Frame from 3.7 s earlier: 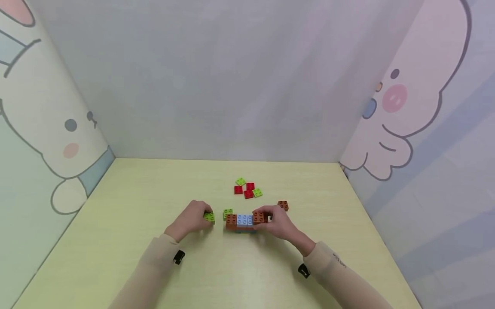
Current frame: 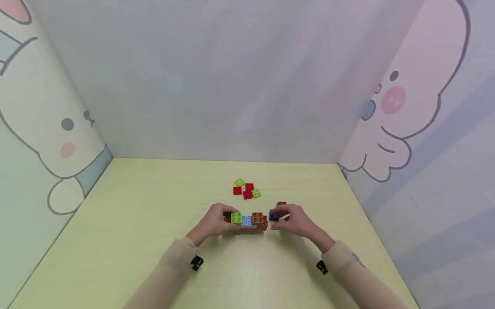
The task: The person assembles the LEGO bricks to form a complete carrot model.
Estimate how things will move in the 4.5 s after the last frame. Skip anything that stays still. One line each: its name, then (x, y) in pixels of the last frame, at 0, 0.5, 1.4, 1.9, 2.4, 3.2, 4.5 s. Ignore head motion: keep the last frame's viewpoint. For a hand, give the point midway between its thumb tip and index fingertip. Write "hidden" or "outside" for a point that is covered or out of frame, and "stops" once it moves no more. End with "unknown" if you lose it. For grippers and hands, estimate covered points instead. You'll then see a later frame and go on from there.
dark blue brick: (274, 215) (274, 215) (274, 214) (270, 208) (258, 205) (248, 214) (247, 218)
right hand: (271, 223) (281, 212) (272, 218) (267, 210) (255, 208) (244, 219) (243, 223)

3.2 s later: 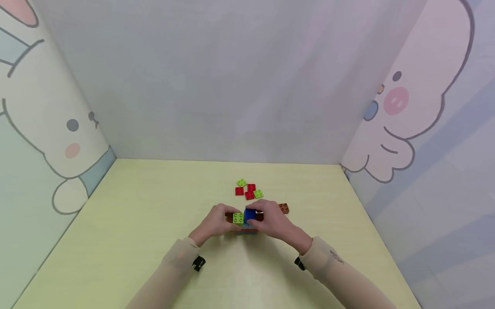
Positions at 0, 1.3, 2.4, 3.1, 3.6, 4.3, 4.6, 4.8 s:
left hand: (241, 225) (242, 226) (242, 225) (239, 226) (226, 224) (230, 217) (228, 216) (224, 212)

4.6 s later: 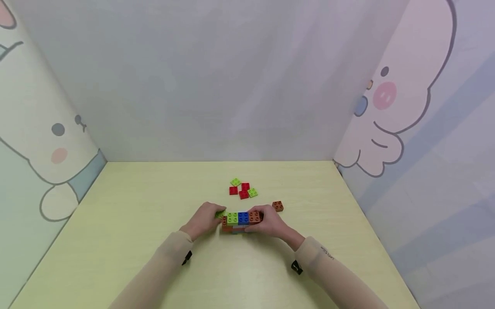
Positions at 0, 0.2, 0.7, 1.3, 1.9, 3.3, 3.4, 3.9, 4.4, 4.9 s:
lime green brick: (220, 215) (218, 211) (222, 203) (236, 211) (238, 214) stops
left hand: (222, 216) (219, 213) (227, 205) (241, 215) (242, 218) (242, 220) (242, 220) (241, 222) stops
right hand: (244, 226) (244, 226) (244, 226) (244, 225) (244, 225) (244, 225) (244, 225) (244, 225) (248, 227) (274, 215)

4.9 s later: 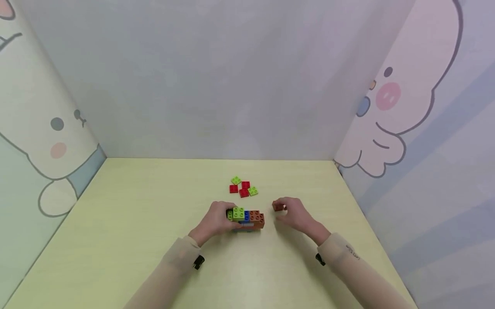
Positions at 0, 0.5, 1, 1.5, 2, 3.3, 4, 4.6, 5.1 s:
orange-brown brick: (278, 205) (277, 205) (272, 202) (260, 205) (253, 209) (251, 213) stops
right hand: (274, 214) (277, 208) (270, 205) (259, 207) (250, 213) (246, 219) (246, 219) (246, 221) (247, 223)

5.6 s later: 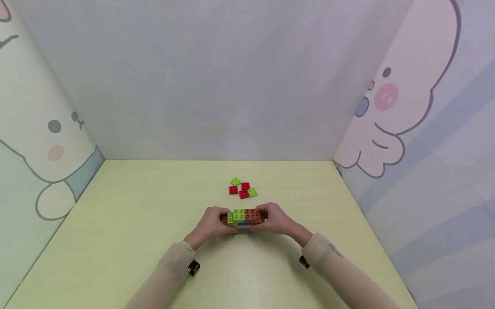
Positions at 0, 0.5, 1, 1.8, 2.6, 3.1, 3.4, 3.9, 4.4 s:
red square plate: (244, 194) (244, 194) (244, 194) (243, 197) (257, 195) (259, 202) (258, 206) (255, 210) (256, 211)
right hand: (250, 227) (265, 217) (251, 195) (241, 202) (254, 200) (256, 207) (255, 210) (252, 215) (252, 216)

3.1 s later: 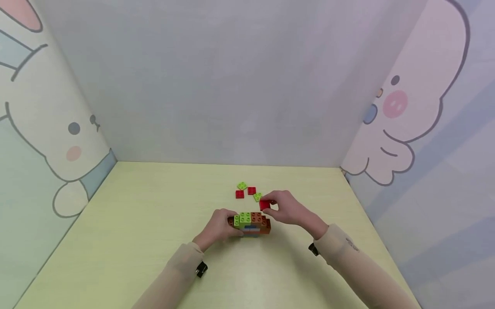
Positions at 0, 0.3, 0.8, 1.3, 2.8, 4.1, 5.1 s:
left hand: (243, 231) (243, 230) (243, 229) (243, 229) (243, 229) (242, 229) (238, 194)
right hand: (262, 210) (260, 213) (258, 218) (258, 219) (256, 220) (254, 224) (252, 225)

